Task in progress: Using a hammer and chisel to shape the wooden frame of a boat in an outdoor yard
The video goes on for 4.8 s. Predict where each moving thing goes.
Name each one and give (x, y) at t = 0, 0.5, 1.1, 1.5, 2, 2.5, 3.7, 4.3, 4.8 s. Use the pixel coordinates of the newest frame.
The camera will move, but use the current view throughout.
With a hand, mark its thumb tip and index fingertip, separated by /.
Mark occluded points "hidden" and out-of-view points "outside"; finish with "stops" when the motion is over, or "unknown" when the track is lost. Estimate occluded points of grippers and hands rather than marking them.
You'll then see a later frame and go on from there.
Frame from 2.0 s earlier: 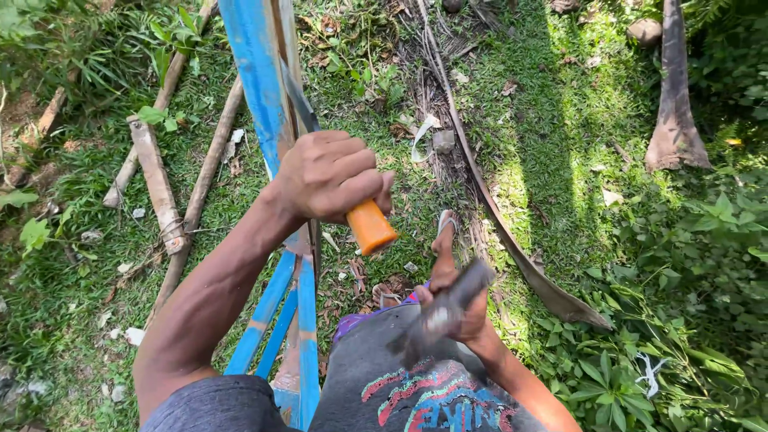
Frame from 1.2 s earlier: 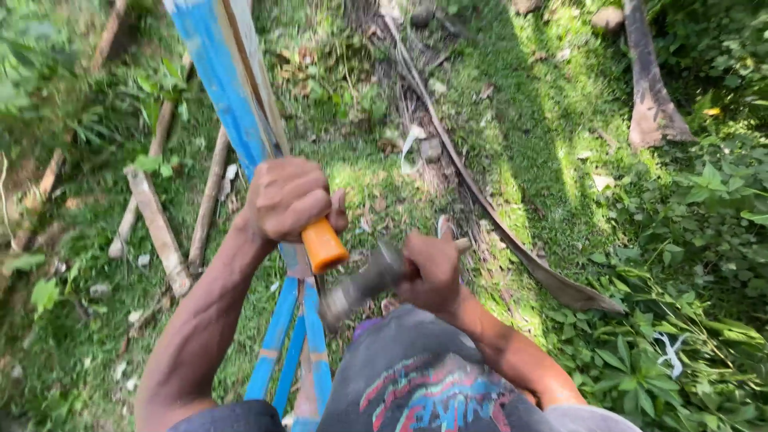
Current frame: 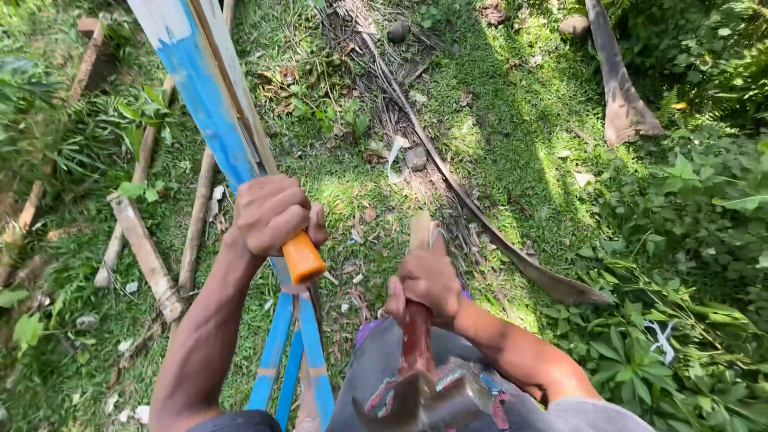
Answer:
orange-handled chisel: (298, 248) (294, 236) (361, 230) (346, 245) (324, 239) (307, 242) (340, 237) (309, 217) (289, 213)
claw hammer with wooden handle: (416, 336) (363, 264) (402, 283) (415, 296) (444, 329) (378, 277) (408, 278) (372, 252) (391, 277)
left hand: (319, 211)/(298, 225) (318, 194)/(298, 217) (365, 205)/(353, 211) (356, 205)/(334, 223) (337, 190)/(320, 215) (321, 185)/(304, 213) (351, 194)/(329, 210) (322, 171)/(306, 200) (305, 160)/(286, 192)
right hand: (403, 267)/(413, 276) (381, 247)/(396, 263) (404, 277)/(420, 282) (415, 290)/(433, 296) (397, 289)/(418, 301) (378, 249)/(393, 267) (402, 269)/(415, 280) (381, 235)/(395, 253) (383, 244)/(398, 261)

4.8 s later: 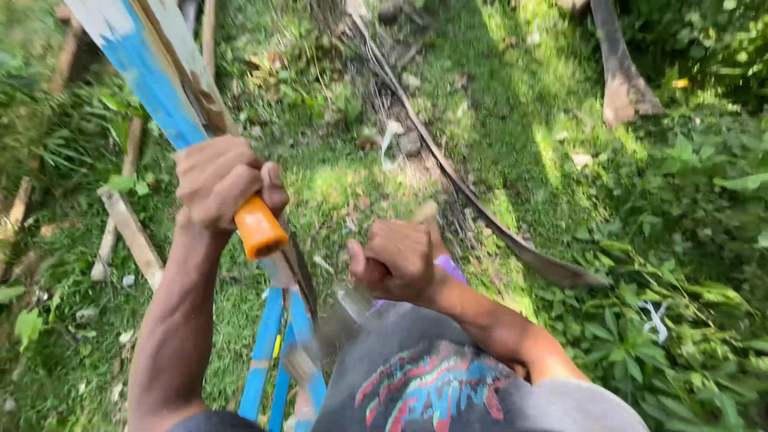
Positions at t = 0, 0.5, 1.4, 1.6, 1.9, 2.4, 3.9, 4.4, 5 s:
orange-handled chisel: (253, 216) (318, 236) (259, 221) (239, 198) (267, 195) (360, 223) (379, 129) (370, 126) (360, 109)
claw hammer with wooden handle: (366, 278) (375, 258) (365, 263) (336, 236) (353, 227) (448, 174) (515, 110) (403, 140) (398, 157)
left hand: (267, 159)/(251, 192) (333, 201)/(319, 204) (272, 155)/(257, 190) (259, 151)/(246, 183) (297, 150)/(280, 175) (382, 194)/(361, 207) (367, 95)/(361, 105) (363, 95)/(356, 108) (341, 106)/(338, 104)
right hand: (358, 243)/(373, 261) (379, 255)/(394, 257) (356, 236)/(377, 256) (346, 226)/(364, 243) (360, 216)/(384, 231) (444, 195)/(459, 197) (459, 115)/(466, 128) (388, 162)/(387, 150) (385, 182)/(405, 186)

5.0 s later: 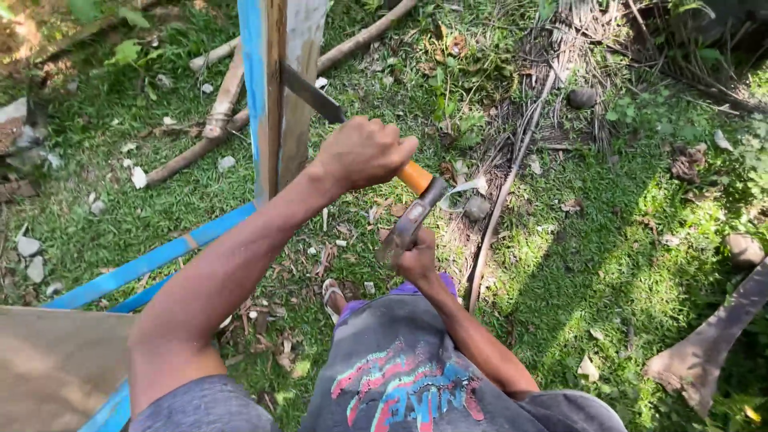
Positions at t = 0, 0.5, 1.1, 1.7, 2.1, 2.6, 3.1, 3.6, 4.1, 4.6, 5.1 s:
orange-handled chisel: (407, 172) (237, 199) (181, 180) (193, 180) (207, 191) (205, 186) (200, 173) (203, 169) (204, 170) (269, 188) (214, 164)
claw hammer with wooden handle: (412, 228) (434, 252) (355, 300) (267, 338) (264, 366) (266, 357) (269, 366) (266, 276) (229, 312) (257, 318) (271, 374)
left hand: (396, 155)/(393, 152) (276, 175)/(265, 180) (232, 144)/(213, 154) (228, 142)/(206, 158) (235, 154)/(217, 167) (233, 149)/(215, 163) (228, 140)/(219, 154) (225, 132)/(218, 151) (228, 129)/(225, 142) (273, 148)/(274, 145) (236, 127)/(227, 144)
right hand: (381, 234)/(393, 252) (410, 264)/(416, 272) (339, 314)/(353, 306) (271, 351)/(292, 315) (249, 356)/(273, 337) (225, 336)/(270, 327) (206, 355)/(235, 351) (244, 280)/(268, 283) (219, 298)/(247, 298) (255, 326)/(283, 298) (195, 396)/(245, 356)

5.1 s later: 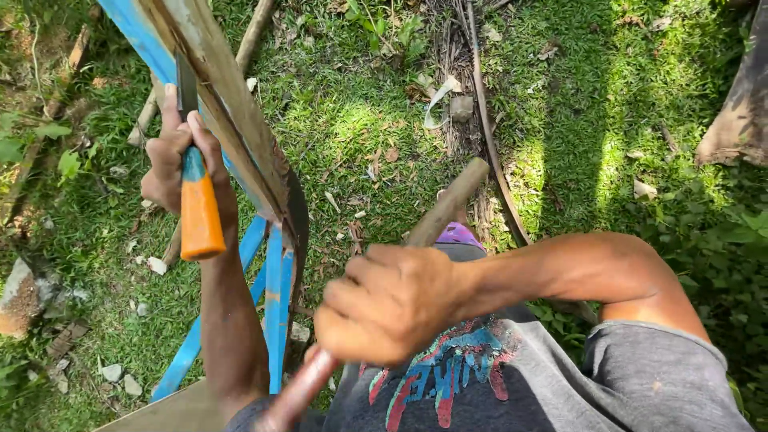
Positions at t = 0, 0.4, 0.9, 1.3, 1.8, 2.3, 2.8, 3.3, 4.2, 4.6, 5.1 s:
orange-handled chisel: (194, 168) (192, 155) (331, 183) (213, 196) (179, 198) (177, 193) (201, 204) (204, 196) (199, 200) (209, 199) (196, 182)
claw hammer with wooden handle: (366, 306) (324, 263) (410, 212) (415, 233) (383, 275) (373, 286) (355, 300) (339, 261) (362, 270) (341, 243) (343, 281)
left hand: (190, 119)/(194, 141) (193, 114)/(196, 138) (328, 136)/(326, 143) (217, 150)/(219, 171) (185, 150)/(183, 175) (185, 141)/(181, 166) (199, 157)/(199, 181) (203, 145)/(205, 168) (194, 157)/(200, 179) (201, 157)/(209, 183) (197, 140)/(200, 161)
right hand: (311, 357)/(333, 305) (299, 256)/(325, 232) (405, 229)/(422, 208) (414, 253)/(415, 228) (387, 293)/(387, 262) (373, 308)/(369, 263) (340, 302)/(343, 276) (317, 252)/(321, 241) (341, 265)/(343, 254) (318, 239)/(320, 224) (310, 275)/(311, 260)

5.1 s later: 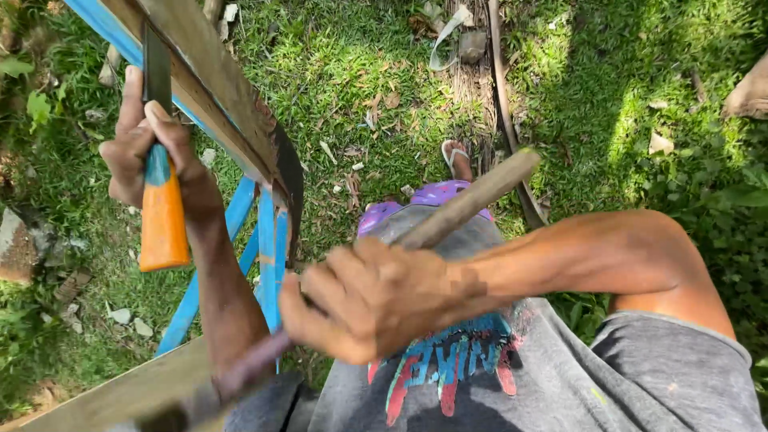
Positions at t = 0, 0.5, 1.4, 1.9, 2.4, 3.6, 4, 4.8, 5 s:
orange-handled chisel: (158, 168) (175, 183) (166, 166) (241, 198) (180, 194) (171, 201) (180, 189) (231, 194) (188, 188)
claw hammer with wooden handle: (330, 306) (348, 306) (337, 293) (342, 264) (338, 277) (317, 316) (338, 314) (328, 266) (324, 268)
left hand: (153, 117)/(161, 142) (164, 129)/(172, 153) (158, 107)/(164, 133) (223, 129)/(220, 148) (175, 139)/(182, 151) (172, 150)/(180, 171) (177, 138)/(182, 164) (204, 113)/(208, 140) (182, 121)/(189, 147)
right hand: (291, 303)/(293, 279) (306, 312)/(302, 298) (288, 289)/(298, 274) (339, 279)/(345, 235) (325, 295)/(343, 254) (296, 315)/(310, 294) (296, 322)/(312, 303) (314, 286)/(328, 245) (308, 293)/(324, 251)

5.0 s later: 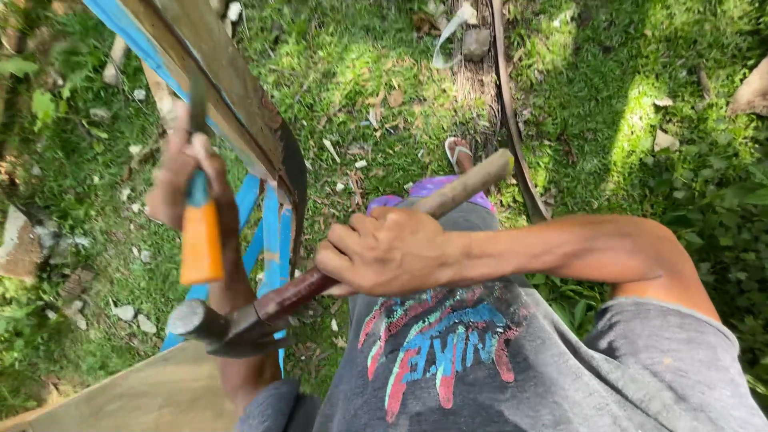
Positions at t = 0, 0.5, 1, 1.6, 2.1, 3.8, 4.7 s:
orange-handled chisel: (198, 192) (202, 175) (251, 190) (206, 185) (185, 170) (273, 186) (222, 176)
claw hammer with wooden handle: (334, 270) (323, 230) (326, 246) (336, 263) (312, 240) (338, 235) (324, 260)
left hand: (191, 126)/(198, 151) (192, 134)/(190, 135) (243, 128)/(240, 150) (194, 133)/(172, 104) (175, 127)/(188, 153) (259, 120)/(261, 141) (239, 130)/(230, 124)
right hand: (318, 295)/(333, 253) (307, 222)/(315, 219) (310, 267)/(331, 229) (309, 280)/(323, 265) (285, 240)/(303, 224) (326, 259)/(331, 215) (310, 278)/(319, 241)

